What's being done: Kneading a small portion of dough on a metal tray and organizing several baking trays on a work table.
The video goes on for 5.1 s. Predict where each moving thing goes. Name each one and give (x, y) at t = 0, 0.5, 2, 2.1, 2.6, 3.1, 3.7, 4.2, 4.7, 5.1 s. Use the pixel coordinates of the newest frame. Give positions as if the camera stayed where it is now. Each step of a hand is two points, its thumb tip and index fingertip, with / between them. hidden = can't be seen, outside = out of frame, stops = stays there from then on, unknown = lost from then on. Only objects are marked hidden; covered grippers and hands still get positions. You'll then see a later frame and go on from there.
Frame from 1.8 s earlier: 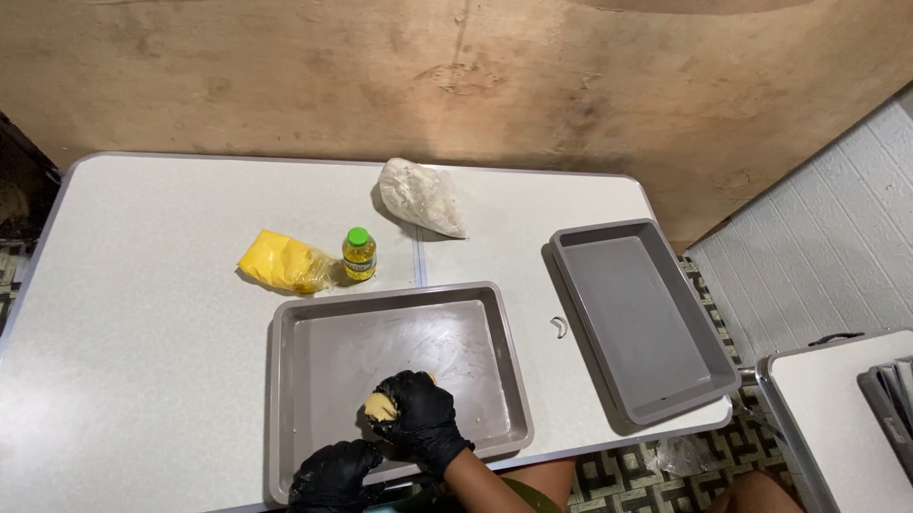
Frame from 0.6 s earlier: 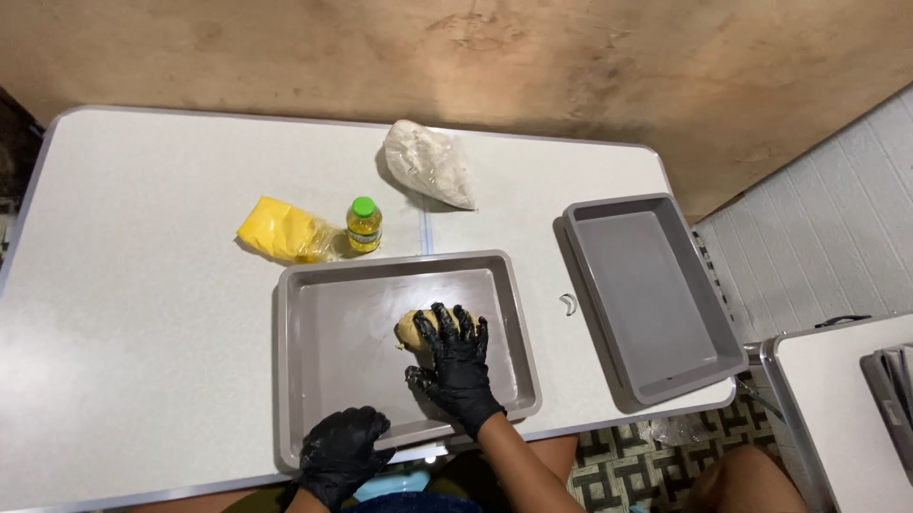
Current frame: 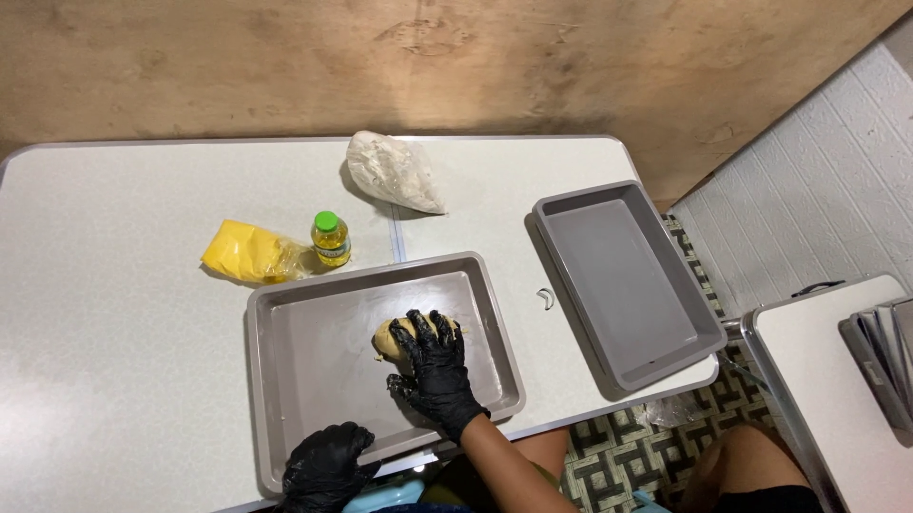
yellow dough lump: (411, 336) (404, 338) (389, 369) (387, 374) (443, 291) (409, 332) (374, 345) (414, 335) (401, 322) (397, 329)
right hand: (393, 378)/(397, 327) (411, 315)/(423, 293) (376, 385)/(382, 351) (372, 394)/(381, 358) (435, 302)/(451, 263) (450, 312)/(446, 294) (365, 356)/(373, 336) (404, 320)/(405, 311) (393, 367)/(386, 322) (394, 302)/(405, 290)

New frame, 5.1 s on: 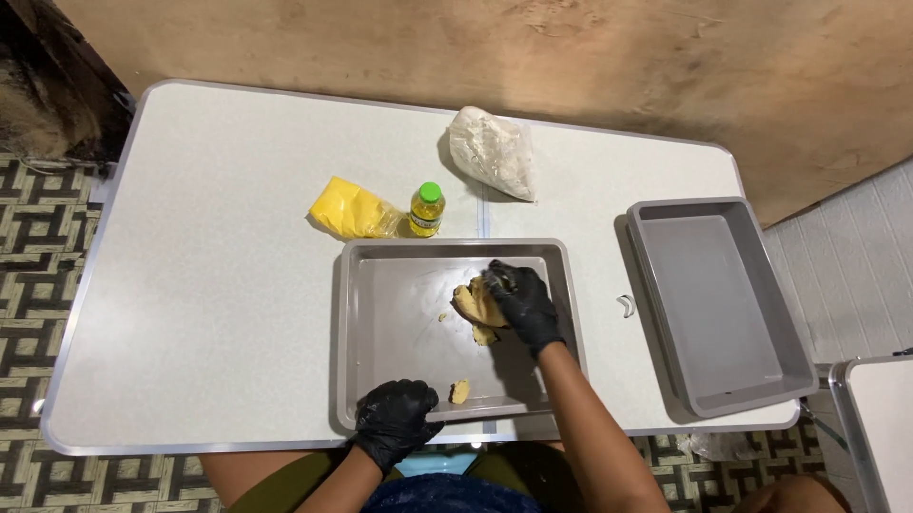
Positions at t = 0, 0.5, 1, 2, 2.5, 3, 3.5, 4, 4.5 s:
yellow dough lump: (481, 306) (437, 336) (511, 297) (451, 357) (521, 271) (487, 325) stops
right hand: (484, 279)/(492, 269) (426, 332)/(425, 319) (491, 289)/(490, 270) (441, 372)/(429, 341) (503, 265)/(509, 241) (491, 293)/(479, 270) (536, 312)/(527, 289) (450, 384)/(452, 350) (436, 349)/(436, 339)

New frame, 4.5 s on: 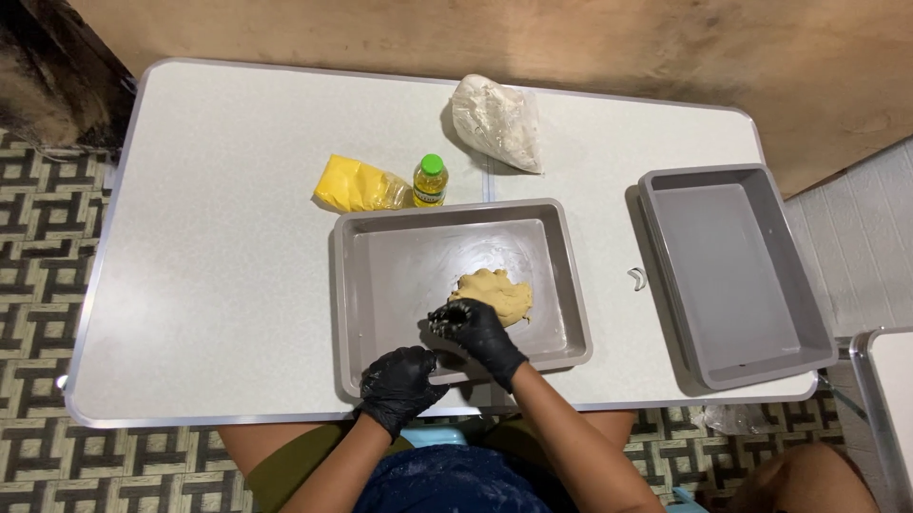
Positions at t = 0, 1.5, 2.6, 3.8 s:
yellow dough lump: (492, 296) (433, 323) (435, 281) (491, 243)
left hand: (448, 381)/(428, 373) (444, 386)/(424, 373) (345, 338)/(342, 292) (356, 352)/(380, 309)
right hand: (437, 325)/(438, 315) (424, 325)/(430, 300) (407, 306)/(424, 265) (472, 240)/(476, 224)

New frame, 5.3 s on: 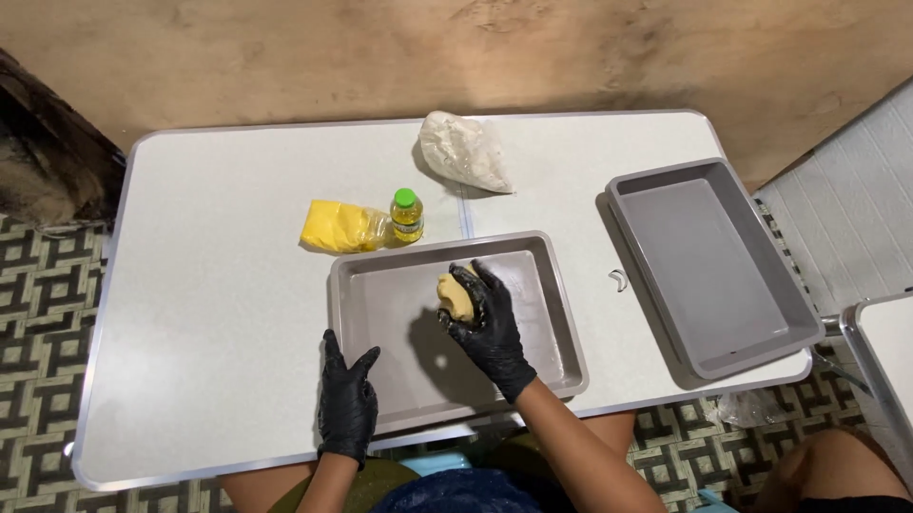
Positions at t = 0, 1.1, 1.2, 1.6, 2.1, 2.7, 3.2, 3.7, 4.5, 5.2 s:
yellow dough lump: (456, 296) (462, 320) stops
taupe metal tray: (455, 332) (464, 342) (464, 343) (462, 346) (466, 346) (457, 349) stops
gray baking tray: (712, 265) (707, 282) (708, 284) (705, 288) (708, 290) (694, 166) (288, 346) (128, 300) (178, 231) (181, 237)
gray baking tray: hidden hidden hidden (660, 310) (660, 310) (660, 310) (660, 310) (677, 293) (661, 287) (655, 306)
left hand: (354, 387)/(375, 349) (362, 384)/(370, 354) (364, 384)/(371, 355) (366, 384)/(371, 354) (368, 382)/(372, 352) (379, 372)/(361, 335) (180, 444)/(186, 435) (109, 397)/(109, 397) (141, 340)/(93, 351) (614, 331)/(606, 355)
right hand: (441, 321)/(458, 278) (663, 297)/(671, 306) (674, 303)/(680, 306) (663, 310)/(665, 318) (694, 315)/(691, 305) (701, 247)/(707, 222) (401, 352)/(385, 341) (602, 328)/(605, 300) (617, 337)/(622, 337) (627, 355)/(626, 336)

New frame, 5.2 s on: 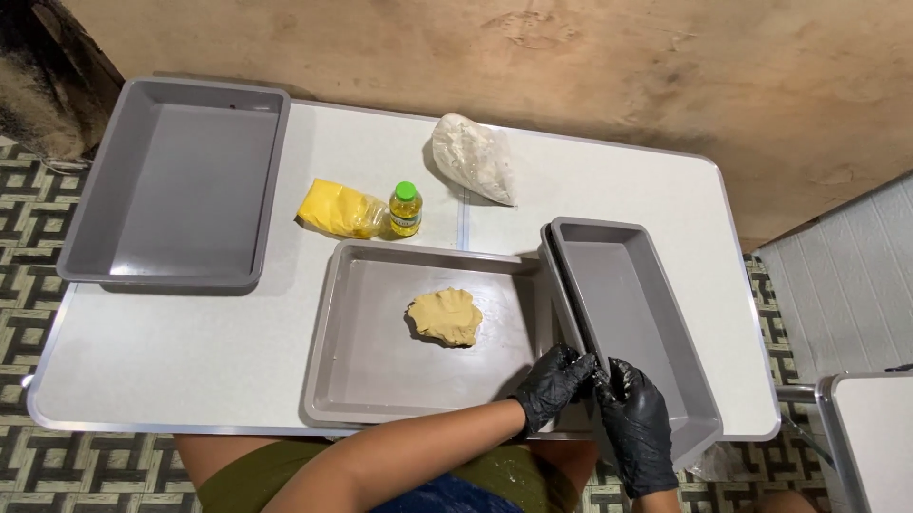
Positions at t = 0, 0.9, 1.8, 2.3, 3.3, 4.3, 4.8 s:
gray baking tray: (635, 335) (735, 268) (702, 227) (706, 211) stops
gray baking tray: (578, 335) (493, 320) (417, 291) (469, 307) hidden (605, 247) (555, 211)
plastic bag of flour: (472, 160) (472, 160) (472, 160) (472, 160) (472, 160) (490, 174) (439, 161)
left hand: (593, 355)/(581, 378) (443, 340)/(437, 302) (354, 344)/(339, 315) (401, 353)/(386, 318) (331, 345)/(302, 305) (501, 185)/(518, 141) (456, 132)/(443, 132)
right hand: (601, 380)/(603, 362) (677, 299)/(679, 295) (647, 295)/(648, 287) (652, 309)/(663, 285) unknown

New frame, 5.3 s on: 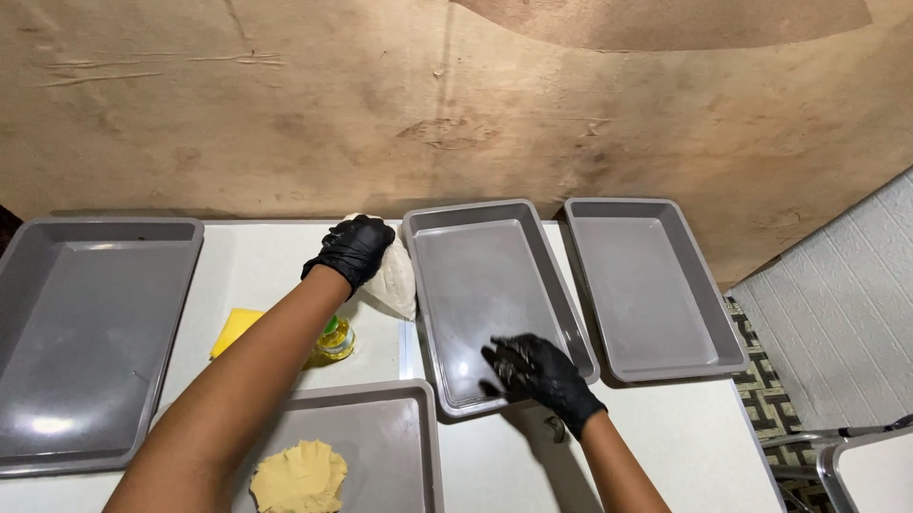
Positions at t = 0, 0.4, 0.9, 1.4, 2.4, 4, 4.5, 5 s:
yellow dough lump: (298, 479) (298, 479) (298, 479) (298, 479) outside (358, 512) stops
taupe metal tray: (300, 477) (300, 477) (300, 477) (300, 477) outside outside outside (383, 502)
gray baking tray: (495, 304) (507, 300) stops
left hand: (377, 248)/(382, 243) (380, 244)/(397, 243) (412, 251)/(410, 242) (330, 332)/(335, 277) outside outside outside outside/(197, 512)
right hand: (502, 372)/(499, 348) (511, 403)/(498, 378) (510, 392)/(506, 374) (522, 431)/(521, 400) outside/(328, 482) outside unknown

